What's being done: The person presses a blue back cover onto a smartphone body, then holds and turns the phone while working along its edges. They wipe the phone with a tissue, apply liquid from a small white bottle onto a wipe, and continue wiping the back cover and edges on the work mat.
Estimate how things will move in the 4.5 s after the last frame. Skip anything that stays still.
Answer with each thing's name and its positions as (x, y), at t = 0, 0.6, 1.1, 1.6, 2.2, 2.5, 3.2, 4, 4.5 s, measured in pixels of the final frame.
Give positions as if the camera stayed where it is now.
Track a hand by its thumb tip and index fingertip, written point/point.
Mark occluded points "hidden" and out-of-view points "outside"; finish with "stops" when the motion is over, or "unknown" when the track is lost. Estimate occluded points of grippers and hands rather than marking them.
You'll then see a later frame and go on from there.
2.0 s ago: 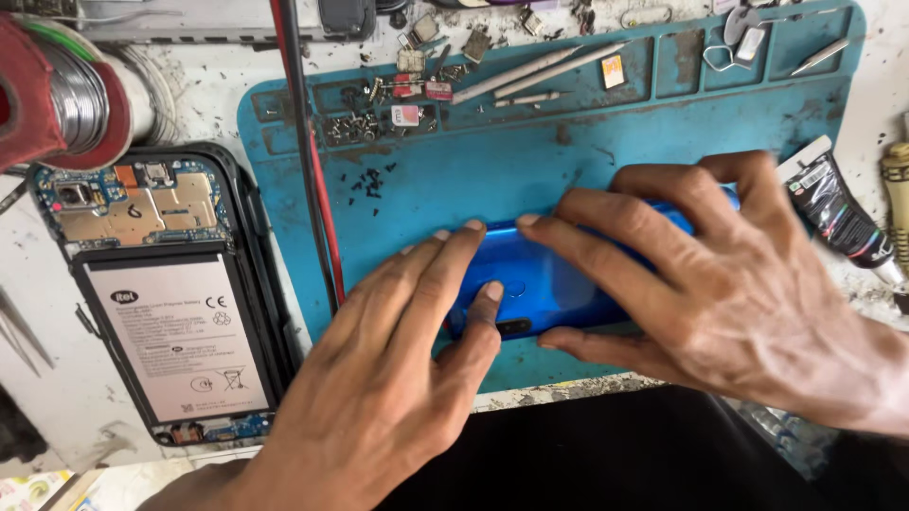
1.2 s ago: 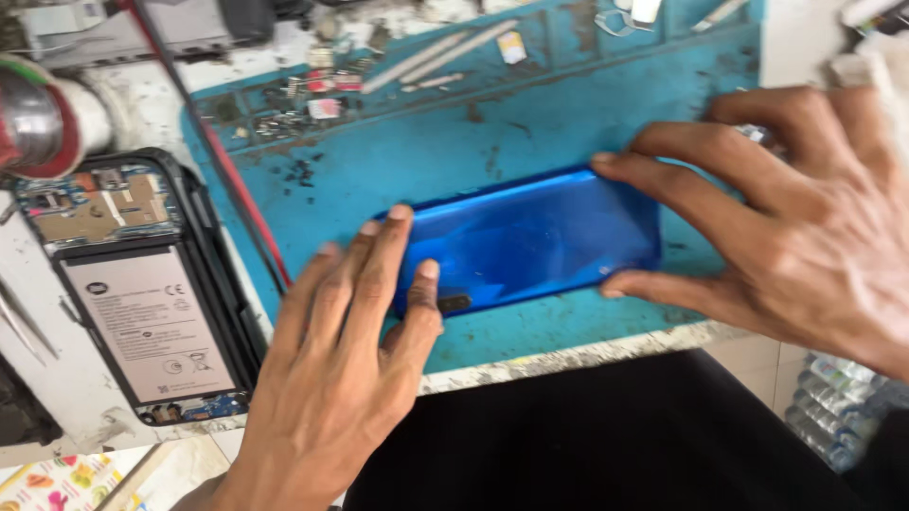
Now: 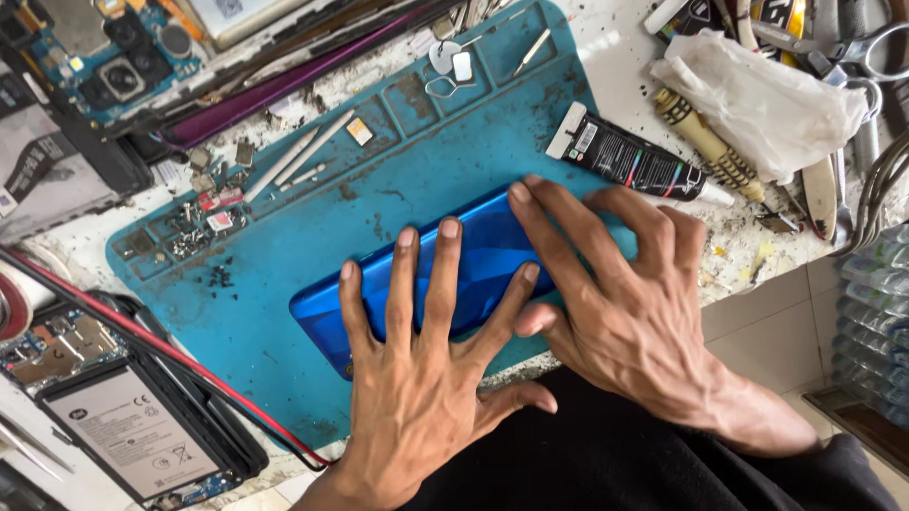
blue smartphone: (423, 280) (419, 278) (420, 278) (422, 282) (433, 276) (425, 280) (429, 279) (437, 267) (434, 273)
left hand: (559, 399)/(531, 270) (552, 376)/(525, 266) (454, 315)/(514, 255) (479, 329)/(426, 231) (385, 369)/(311, 286) (392, 370)/(321, 283) (433, 389)/(358, 338) (398, 362)/(331, 285) (389, 365)/(324, 295)
right hand: (514, 311)/(531, 208) (528, 331)/(541, 230) (536, 291)/(519, 182) (516, 307)/(474, 197) (532, 306)/(480, 190) (452, 337)/(400, 233) (423, 343)/(370, 248) (426, 340)/(362, 315) (457, 345)/(383, 341)

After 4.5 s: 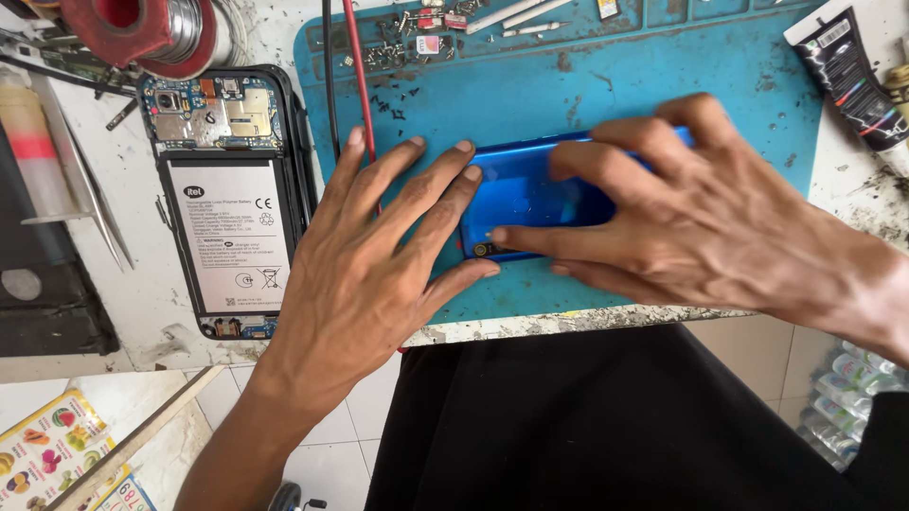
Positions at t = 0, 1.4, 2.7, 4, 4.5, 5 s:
blue smartphone: (582, 194) (586, 195) (575, 236) (475, 199) (452, 277) (496, 255)
left hand: (492, 277)/(468, 178) (485, 287)/(467, 178) (510, 270)/(494, 234) (544, 252)/(515, 191) (551, 324)/(534, 265) (594, 314)/(576, 257)
right hand: (563, 282)/(503, 246) (508, 273)/(494, 205) (634, 273)/(634, 218) (622, 266)/(626, 227) (624, 337)/(631, 325) (624, 313)/(639, 265)

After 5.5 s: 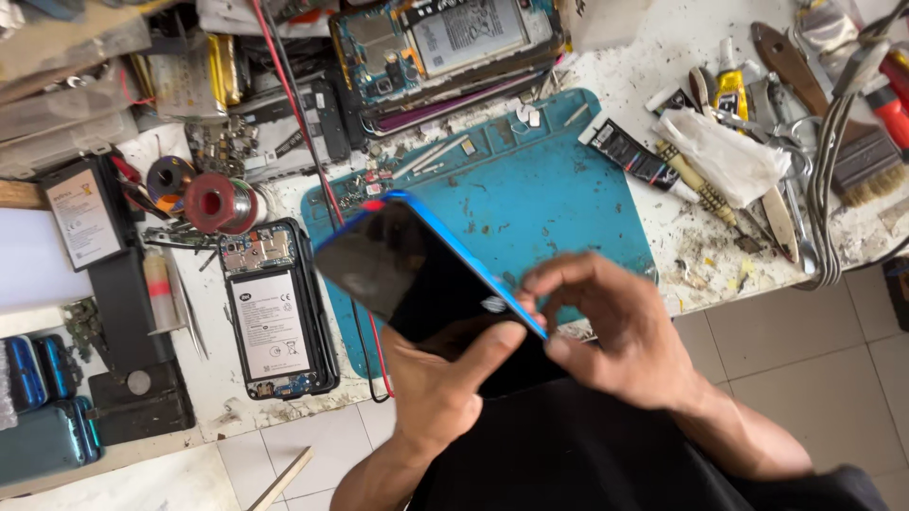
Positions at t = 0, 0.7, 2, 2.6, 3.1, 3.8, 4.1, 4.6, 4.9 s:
blue smartphone: (438, 295) (489, 313) (375, 300) (421, 269) (449, 262) (466, 283) (493, 308) (432, 271) (393, 307)
left hand: (512, 327)/(500, 298) (539, 368)/(542, 328) (506, 365)/(481, 309) (532, 364)/(516, 296) (540, 366)/(536, 292) (541, 396)/(543, 321) (544, 421)/(553, 342) (516, 367)/(506, 294) (496, 376)/(447, 282)
right hand: (551, 343)/(538, 288) (570, 390)/(574, 371) (541, 360)/(545, 314) (545, 341)/(544, 293) (561, 372)/(555, 285) (561, 393)/(543, 280) (596, 347)/(550, 310) (660, 475)/(591, 428) (550, 346)/(543, 323)

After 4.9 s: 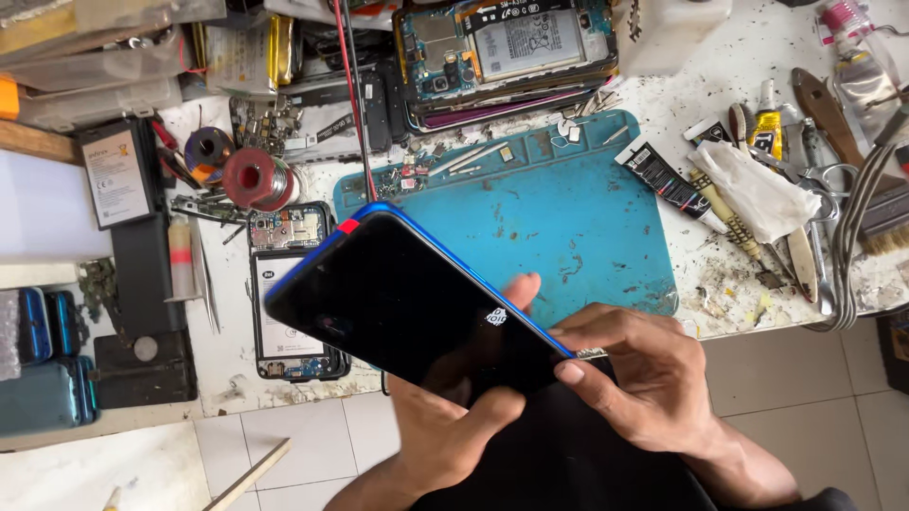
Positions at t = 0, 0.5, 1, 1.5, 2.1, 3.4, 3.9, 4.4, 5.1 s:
blue smartphone: (419, 309) (431, 329) (412, 345) (501, 330) (517, 311) (542, 325) (466, 285) (449, 322) (512, 357)
left hand: (520, 390)/(478, 291) (517, 376)/(500, 325) (517, 391)/(500, 337) (577, 377)/(570, 345) (583, 364)/(579, 319) (571, 382)/(587, 327) (515, 324)/(523, 271) (495, 337)/(457, 264) (543, 351)/(535, 316)
right hand: (568, 366)/(563, 342) (544, 372)/(568, 384) (538, 393)/(559, 393) (594, 348)/(606, 360) (605, 342)/(589, 289) (611, 318)/(602, 326) (618, 443)/(598, 455) (567, 339)/(562, 318) (564, 342)/(579, 289)

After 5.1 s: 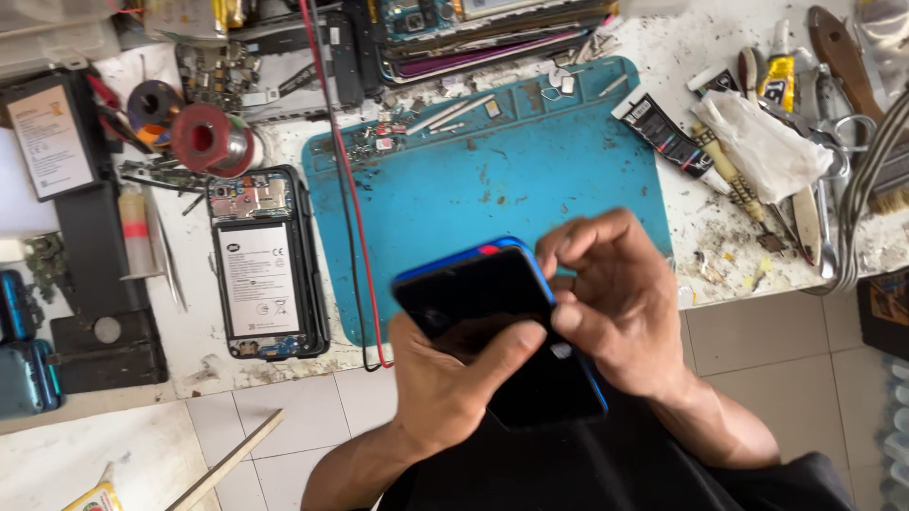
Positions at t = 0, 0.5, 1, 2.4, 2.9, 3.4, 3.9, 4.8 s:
blue smartphone: (500, 334) (494, 330) (522, 367) (487, 335) (510, 343) (498, 358) (517, 376) (515, 379)
left hand: (532, 327)/(524, 290) (524, 322)/(528, 282) (548, 342)/(564, 296) (527, 337)/(528, 313) (549, 334)/(546, 311) (531, 337)/(546, 294) (542, 366)/(559, 321) (545, 352)/(567, 312)
right hand: (555, 317)/(571, 261) (559, 334)/(567, 261) (582, 316)/(587, 324) (552, 332)/(555, 305) (564, 285)/(576, 299) (546, 339)/(550, 348) (608, 281)/(600, 187) (606, 290)/(601, 288)

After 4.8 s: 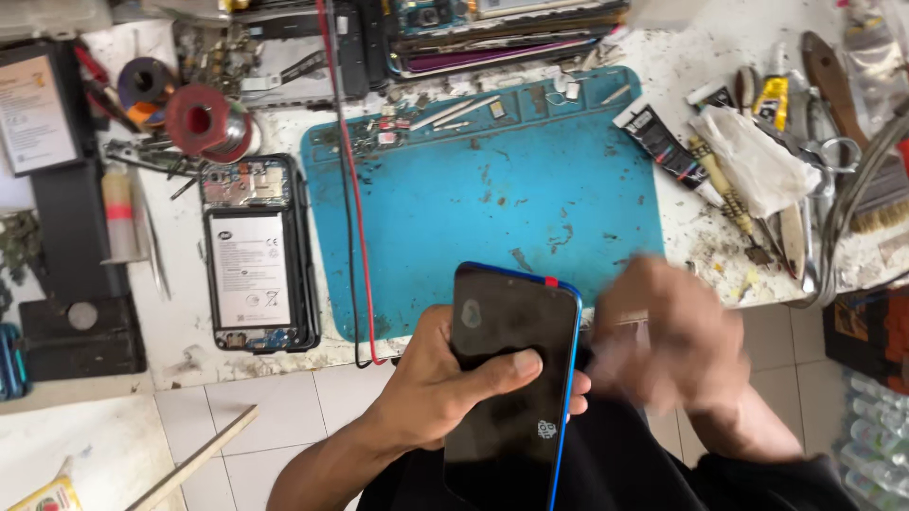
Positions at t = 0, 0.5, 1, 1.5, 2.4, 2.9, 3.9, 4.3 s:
blue smartphone: (508, 386) (511, 391) (490, 357) (451, 293) (516, 396) (522, 425) (540, 431) (555, 434)
left hand: (540, 361)/(561, 321) (537, 372)/(568, 336) (507, 308)/(537, 294) (453, 233)/(485, 211) (536, 382)/(545, 364) (540, 411)/(545, 408) (553, 435)/(540, 429) (578, 449)/(566, 408)
right hand: (602, 301)/(597, 299) (613, 259)/(602, 261) (553, 339)/(528, 323) (551, 388)/(516, 389) (577, 359)/(580, 342) (610, 380)/(588, 372) (591, 377)/(583, 380) (571, 391)/(550, 386)

